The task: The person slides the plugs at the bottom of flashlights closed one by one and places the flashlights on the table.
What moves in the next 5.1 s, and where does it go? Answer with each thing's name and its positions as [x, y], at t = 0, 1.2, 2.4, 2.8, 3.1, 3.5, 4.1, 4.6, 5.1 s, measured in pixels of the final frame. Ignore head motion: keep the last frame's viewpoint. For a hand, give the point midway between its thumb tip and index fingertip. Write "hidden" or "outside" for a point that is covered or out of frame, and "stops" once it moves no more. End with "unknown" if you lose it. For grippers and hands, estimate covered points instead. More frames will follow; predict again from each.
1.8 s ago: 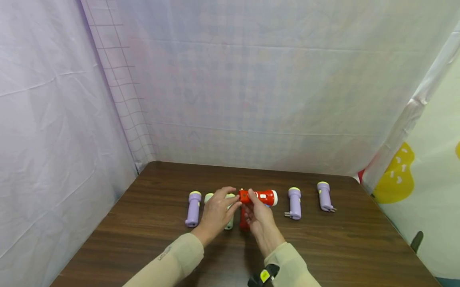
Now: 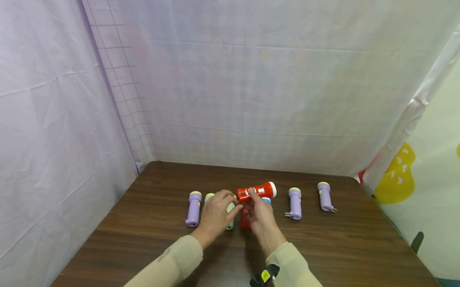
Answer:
red flashlight with white rim: [257, 192] [271, 188] [280, 210] [280, 211] [281, 213] [286, 214] stops
left hand: [238, 204] [212, 208] [213, 212] [217, 213] stops
right hand: [247, 190] [265, 191] [280, 210] [280, 211] [280, 213] [284, 216] stops

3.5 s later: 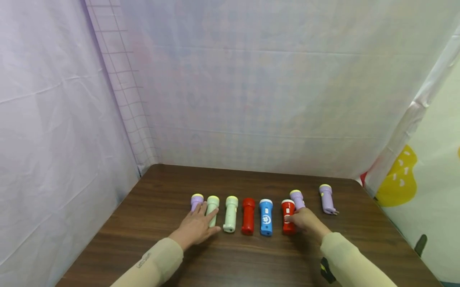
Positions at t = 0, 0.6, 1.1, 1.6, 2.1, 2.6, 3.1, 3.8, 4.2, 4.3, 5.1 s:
right hand: [286, 219] [286, 220] [288, 221] [288, 218] [288, 219] [293, 211] [301, 202] [305, 202] [305, 202] [304, 202] [301, 203]

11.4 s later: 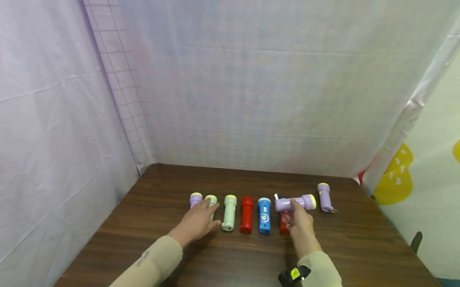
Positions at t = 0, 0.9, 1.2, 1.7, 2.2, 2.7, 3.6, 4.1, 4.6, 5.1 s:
purple flashlight with yellow rim: [295, 204] [274, 206] [271, 207] [268, 204] [267, 204] [266, 204] stops
left hand: [217, 212] [237, 203] [242, 203] stops
right hand: [290, 201] [270, 202] [266, 201] [263, 200] [262, 200] [261, 199] [259, 198] stops

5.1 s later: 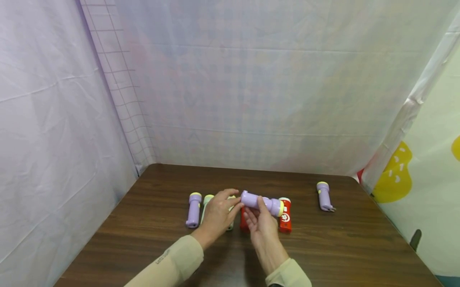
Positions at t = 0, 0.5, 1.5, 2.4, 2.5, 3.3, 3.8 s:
purple flashlight with yellow rim: [262, 203] [263, 203] [274, 196] [299, 193] [303, 195] [307, 217] [313, 219]
left hand: [241, 200] [241, 204] [228, 208] [216, 215] stops
right hand: [257, 198] [258, 198] [269, 193] [292, 193] [295, 195] [306, 216] unknown

